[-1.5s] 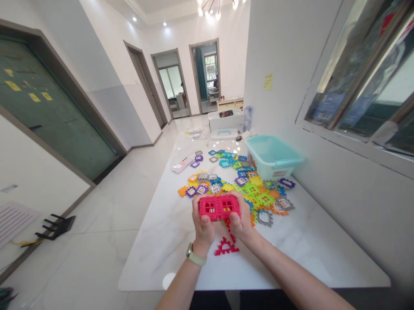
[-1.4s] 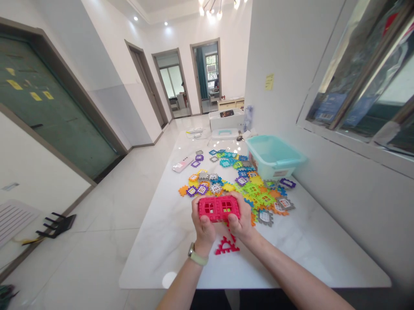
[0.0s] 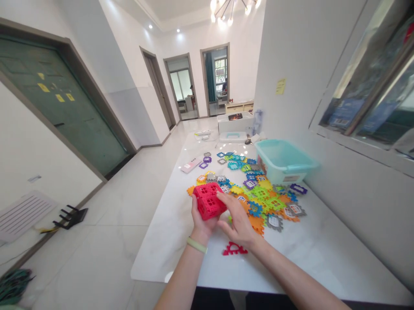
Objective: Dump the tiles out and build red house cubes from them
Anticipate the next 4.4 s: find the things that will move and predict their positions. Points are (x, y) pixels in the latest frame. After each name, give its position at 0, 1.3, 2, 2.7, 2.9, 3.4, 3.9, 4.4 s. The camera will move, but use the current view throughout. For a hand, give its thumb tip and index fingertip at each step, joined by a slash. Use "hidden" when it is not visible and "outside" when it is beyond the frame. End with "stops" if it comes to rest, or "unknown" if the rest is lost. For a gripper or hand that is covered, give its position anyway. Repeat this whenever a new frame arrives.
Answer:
red tile house cube: (210, 201) (220, 198) (218, 199) (214, 204) (214, 202) (214, 201) (216, 200) (218, 201)
left hand: (195, 194)/(211, 189) (215, 197)/(208, 190) (216, 199)/(209, 192) (214, 202)/(204, 187) (215, 203)/(204, 188) (218, 203)/(203, 192) (221, 203)/(207, 195) (221, 202)/(209, 194)
right hand: (216, 221)/(217, 196) (230, 197)/(228, 186) (228, 200)/(225, 198) (223, 206)/(221, 206) (223, 204)/(220, 204) (225, 201)/(221, 198) (226, 198)/(224, 200) (227, 198)/(224, 200)

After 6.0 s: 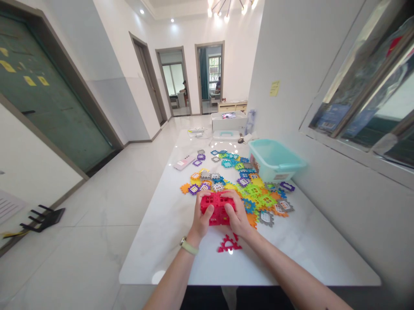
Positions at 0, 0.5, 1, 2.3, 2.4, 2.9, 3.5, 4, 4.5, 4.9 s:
red tile house cube: (218, 208) (213, 211) (210, 212) (187, 216) (178, 214) (163, 205) stops
red triangular tile: (228, 245) (228, 245) (228, 245) (228, 245) (228, 245) (228, 245) (233, 251) (209, 199) (210, 202) (212, 204)
red triangular tile: (235, 236) (235, 236) (235, 236) (235, 236) (235, 236) (233, 224) (231, 203) (224, 197) (223, 203) (221, 205)
left hand: (210, 203)/(210, 195) (209, 227)/(201, 198) (204, 222)/(201, 203) (192, 231)/(194, 205) (184, 222)/(185, 200) (159, 204)/(153, 192) (239, 259)/(240, 236) (213, 201)/(213, 195) (215, 205)/(214, 197) (216, 206)/(216, 197)
right hand: (226, 205)/(221, 199) (226, 228)/(223, 186) (222, 224)/(215, 190) (230, 195)/(225, 195) (229, 197)/(224, 197) (230, 226)/(227, 218) (227, 199)/(225, 199) (226, 198)/(223, 196) (224, 201)/(223, 201) (223, 201)/(221, 201)

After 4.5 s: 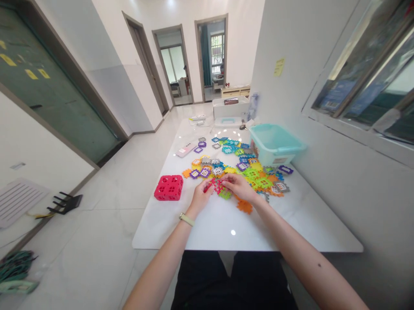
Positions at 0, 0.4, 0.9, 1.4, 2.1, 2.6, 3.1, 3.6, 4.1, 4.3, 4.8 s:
right hand: (222, 182)/(222, 184) (221, 183)/(220, 184) (217, 184)/(217, 184) (222, 180)/(221, 182) (224, 178)/(222, 175) (220, 183)/(218, 182) (216, 186)/(217, 184) stops

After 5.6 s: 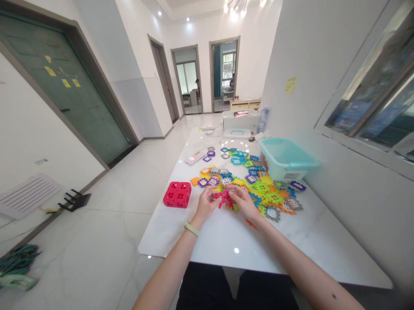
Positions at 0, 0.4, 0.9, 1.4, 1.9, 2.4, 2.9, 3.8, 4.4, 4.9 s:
red triangular tile: (217, 195) (218, 196) (214, 197) (219, 197) (218, 198) (218, 199) (220, 197) (218, 192) (163, 183) (166, 187)
left hand: (223, 199)/(218, 189) (223, 198)/(218, 191) (221, 196)/(218, 190) (225, 200)/(222, 194) (225, 199)/(220, 194) (225, 199)/(223, 192) (226, 204)/(221, 186) (224, 201)/(218, 190) (168, 186)/(162, 184) (169, 189)/(165, 186)
right hand: (229, 193)/(226, 190) (225, 196)/(223, 193) (226, 203)/(226, 202) (224, 204)/(225, 193) (225, 199)/(225, 191) (225, 195)/(226, 192) (228, 192)/(229, 189) (230, 190)/(228, 185) (227, 194)/(227, 190) (227, 195)/(227, 190)

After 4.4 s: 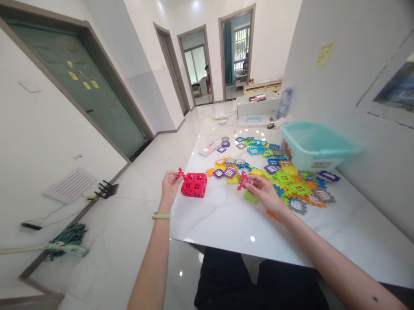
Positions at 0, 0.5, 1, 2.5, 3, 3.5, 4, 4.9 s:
red tile house cube: (194, 184) (194, 184) (194, 184) (194, 184) (194, 184) (201, 185) stops
red triangular tile: (180, 174) (184, 177) (182, 179) (180, 181) (179, 178) (188, 183) (189, 182) (191, 181)
red triangular tile: (243, 180) (244, 182) (243, 181) (245, 183) (245, 184) (229, 181) (216, 175) (218, 174)
left hand: (185, 177)/(179, 175) (186, 179)/(182, 177) (185, 180)/(183, 179) (179, 179)/(179, 175) (183, 180)/(180, 175) (201, 193)/(187, 176) stops
right hand: (246, 184)/(245, 180) (245, 185)/(245, 180) (245, 184)/(245, 180) (247, 183)/(246, 183) (247, 182)/(246, 184) (228, 176)/(232, 179) (217, 176)/(220, 177) (217, 179)/(219, 180)

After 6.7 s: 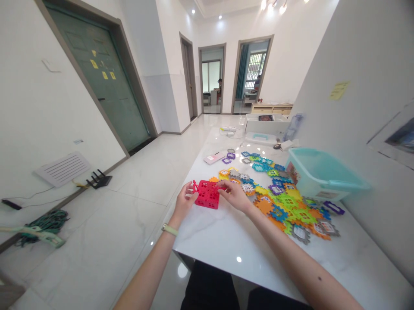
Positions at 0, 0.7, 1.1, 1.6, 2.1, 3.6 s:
red triangular tile: (195, 187) (194, 185) (192, 187) (192, 188) (194, 178) (190, 205)
red triangular tile: (221, 187) (221, 188) (222, 188) (221, 186) (223, 185) (221, 177)
left hand: (198, 193)/(194, 183) (195, 188)/(195, 185) (193, 189)/(194, 186) (196, 190)/(193, 183) (197, 179)/(198, 174) (189, 213)/(189, 206)
right hand: (220, 191)/(217, 188) (222, 192)/(219, 190) (223, 192)/(219, 190) (223, 192)/(219, 190) (223, 187)/(219, 185) (222, 178)/(222, 177)

